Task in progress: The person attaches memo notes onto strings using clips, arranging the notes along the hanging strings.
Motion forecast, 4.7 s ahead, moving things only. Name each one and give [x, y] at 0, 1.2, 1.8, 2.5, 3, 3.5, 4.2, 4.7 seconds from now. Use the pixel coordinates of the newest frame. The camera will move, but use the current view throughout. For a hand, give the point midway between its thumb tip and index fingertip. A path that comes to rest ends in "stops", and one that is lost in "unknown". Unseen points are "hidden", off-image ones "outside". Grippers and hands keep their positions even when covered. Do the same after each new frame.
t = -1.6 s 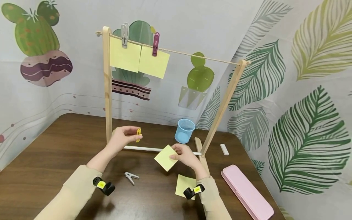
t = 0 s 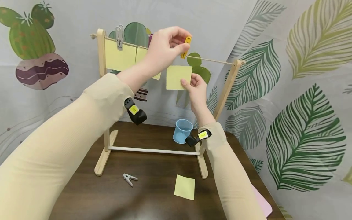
yellow clothespin: [186, 47] [182, 50] stops
yellow memo note: [179, 78] [179, 71] stops
left hand: [191, 42] [188, 37] [185, 40] [183, 43] [183, 43] [181, 43] [164, 69] [149, 104]
right hand: [184, 77] [184, 70] [183, 69] [182, 69] [181, 70] [182, 75] [184, 90] [181, 118]

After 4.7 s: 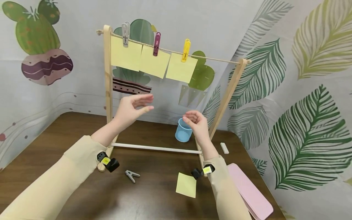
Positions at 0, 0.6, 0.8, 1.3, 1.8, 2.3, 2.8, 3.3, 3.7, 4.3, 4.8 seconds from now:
gray clothespin: [132, 175] [132, 175] [132, 175] [132, 175] [134, 175] [133, 174] [133, 173] [135, 167] [136, 165] stops
yellow memo note: [186, 185] [186, 185] [186, 185] [186, 185] [186, 184] [184, 182] [182, 177] stops
left hand: [153, 101] [139, 131] [138, 138] [137, 156] [136, 170] [135, 176] [135, 176] [137, 171] [138, 168] [141, 168] [141, 170]
right hand: [185, 116] [183, 144] [181, 150] [178, 164] [180, 176] [179, 174] [178, 169] [179, 169] [181, 172] stops

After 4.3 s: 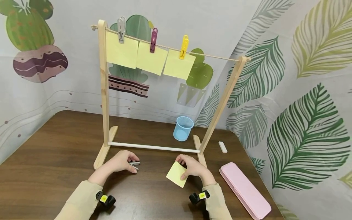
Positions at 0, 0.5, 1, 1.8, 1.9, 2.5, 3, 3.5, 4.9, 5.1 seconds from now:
gray clothespin: [134, 164] [135, 164] [136, 164] [136, 163] [137, 163] [142, 153] [156, 135] [177, 111] [220, 42] [216, 45]
yellow memo note: [178, 175] [177, 176] [177, 174] [177, 173] [177, 172] [177, 163] [185, 144] [193, 124] [206, 74] [207, 75]
left hand: [138, 168] [139, 169] [139, 170] [140, 168] [141, 167] [146, 156] [160, 137] [181, 113] [227, 35] [224, 34]
right hand: [179, 172] [180, 173] [181, 175] [181, 171] [180, 170] [181, 162] [189, 144] [198, 124] [211, 74] [213, 75]

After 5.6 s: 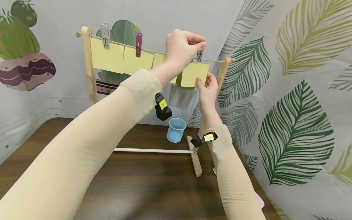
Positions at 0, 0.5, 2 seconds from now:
left hand: [207, 41] [206, 43] [203, 49]

